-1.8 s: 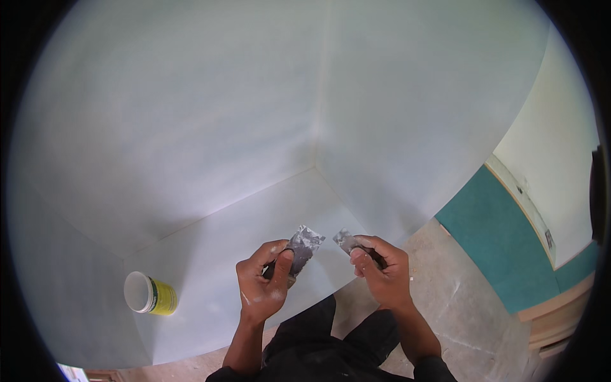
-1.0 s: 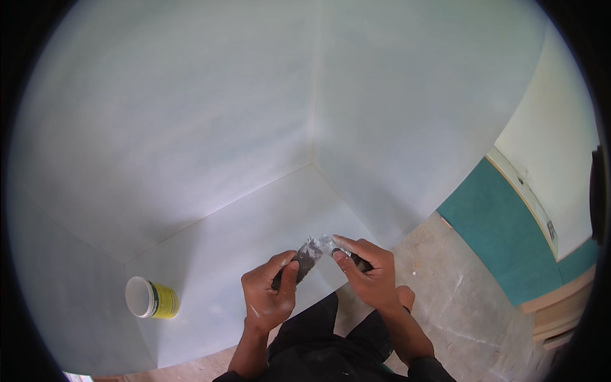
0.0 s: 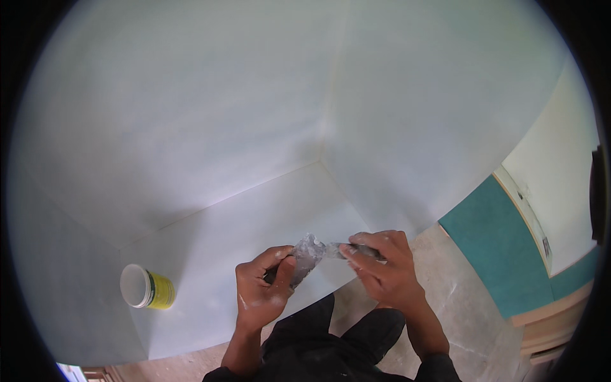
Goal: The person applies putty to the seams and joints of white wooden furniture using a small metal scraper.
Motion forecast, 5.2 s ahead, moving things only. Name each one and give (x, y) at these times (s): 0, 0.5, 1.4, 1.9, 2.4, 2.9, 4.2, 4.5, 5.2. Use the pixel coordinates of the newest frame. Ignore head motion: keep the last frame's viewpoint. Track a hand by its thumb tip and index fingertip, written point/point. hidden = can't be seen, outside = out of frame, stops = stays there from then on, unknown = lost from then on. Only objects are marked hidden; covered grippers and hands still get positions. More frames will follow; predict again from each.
wide metal scraper with putty: (304, 260) (309, 262) (275, 218) (296, 218) (302, 217) hidden hidden hidden hidden
narrow metal scraper with wooden handle: (347, 251) (353, 250) (358, 192) (369, 12) outside outside outside outside outside
left hand: (291, 258)/(296, 251) (298, 260)/(301, 255) (267, 215)/(271, 214) (292, 214)/(293, 217) (291, 222)/(295, 221) (292, 226)/(296, 228) (283, 227)/(288, 229) stops
right hand: (360, 260)/(344, 249) (363, 255)/(346, 255) (367, 198)/(354, 191) (368, 16)/(369, 5) outside outside outside outside outside

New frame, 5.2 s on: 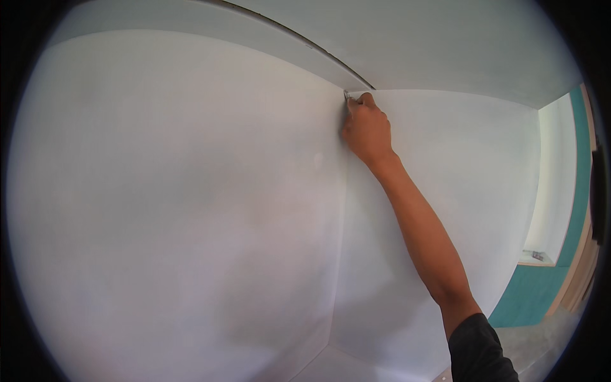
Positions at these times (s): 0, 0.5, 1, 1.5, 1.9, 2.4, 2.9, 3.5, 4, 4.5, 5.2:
wide metal scraper with putty: hidden hidden hidden outside outside (322, 381) (327, 381) outside (326, 376) (325, 375) outside
narrow metal scraper with wooden handle: (351, 101) (369, 112) (372, 125) (355, 303) (358, 372) (352, 372) (352, 361) (354, 366) (354, 366) (344, 352) (359, 141)
left hand: outside outside outside outside outside outside/(312, 379) (318, 380)/(320, 379) (319, 377)/(323, 376) (319, 377)/(319, 375) (316, 376)/(316, 374) outside
right hand: (354, 120)/(354, 109) (373, 130)/(367, 120) (374, 132)/(372, 124) (359, 305)/(353, 298) (358, 373)/(355, 370) (348, 372)/(347, 374) (355, 360)/(350, 355) (363, 368)/(349, 366) (354, 366)/(353, 365) (344, 348)/(341, 349) (366, 129)/(364, 138)

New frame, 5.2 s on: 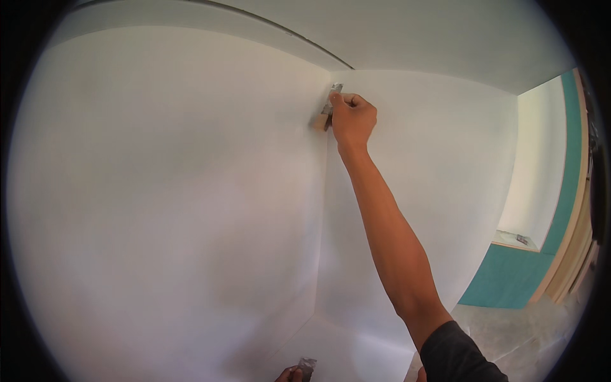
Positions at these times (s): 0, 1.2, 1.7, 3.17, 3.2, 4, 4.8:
wide metal scraper with putty: (305, 369) (321, 360) (311, 368) (316, 368) (316, 368) (310, 372) (311, 367)
narrow metal scraper with wooden handle: (328, 107) (333, 86) (314, 107) (313, 88) (307, 93) (335, 98) (334, 91)
left hand: (299, 370)/(302, 368) (312, 369)/(313, 366) (304, 374)/(305, 372) (308, 375)/(310, 373) (308, 375)/(309, 373) (303, 374)/(305, 372) (304, 373)/(304, 370)
right hand: (335, 96)/(334, 104) (339, 78)/(336, 86) (322, 100)/(317, 103) (323, 80)/(318, 83) (318, 83)/(312, 86) (344, 88)/(340, 98) (344, 82)/(341, 88)

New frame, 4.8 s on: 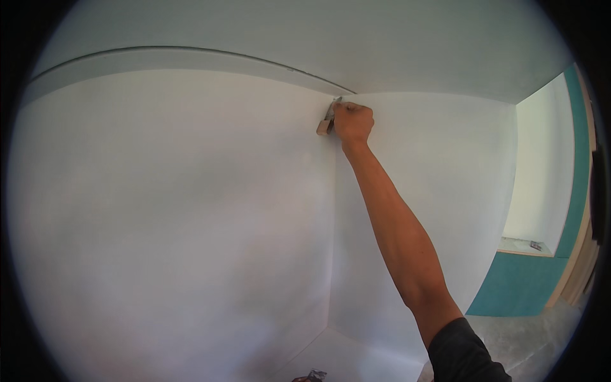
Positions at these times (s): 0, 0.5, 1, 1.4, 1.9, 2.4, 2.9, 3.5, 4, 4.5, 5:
wide metal scraper with putty: (316, 376) (319, 379) (323, 371) (327, 371) (332, 372) (338, 372) stops
narrow metal scraper with wooden handle: (329, 116) (306, 120) (378, 140) (377, 127) (389, 199) hidden hidden (371, 325) (339, 106) (328, 102) (311, 84)
left hand: (308, 381)/(309, 378) (314, 381)/(316, 380) (317, 377)/(320, 375) (317, 381)/(318, 378) (314, 376)/(318, 375) (328, 378)/(334, 381) (330, 380)/(336, 381) stops
right hand: (338, 105)/(336, 112) (317, 106)/(311, 115) (381, 142)/(373, 132) (391, 137)/(377, 126) (391, 206)/(376, 197) (355, 379)/(350, 376) (354, 376)/(348, 373) (374, 334)/(366, 320) (336, 99)/(333, 103) (327, 92)/(327, 94) (310, 73)/(312, 76)

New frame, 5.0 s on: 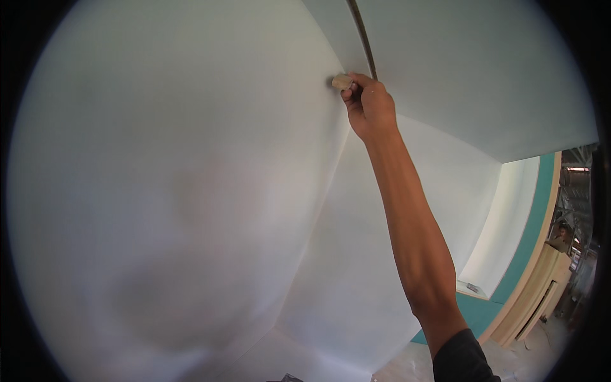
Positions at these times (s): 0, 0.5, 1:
narrow metal scraper with wooden handle: (347, 83) (356, 114) (351, 110)
right hand: (352, 73)/(351, 77) (360, 105)/(359, 111) (357, 99)/(355, 101)

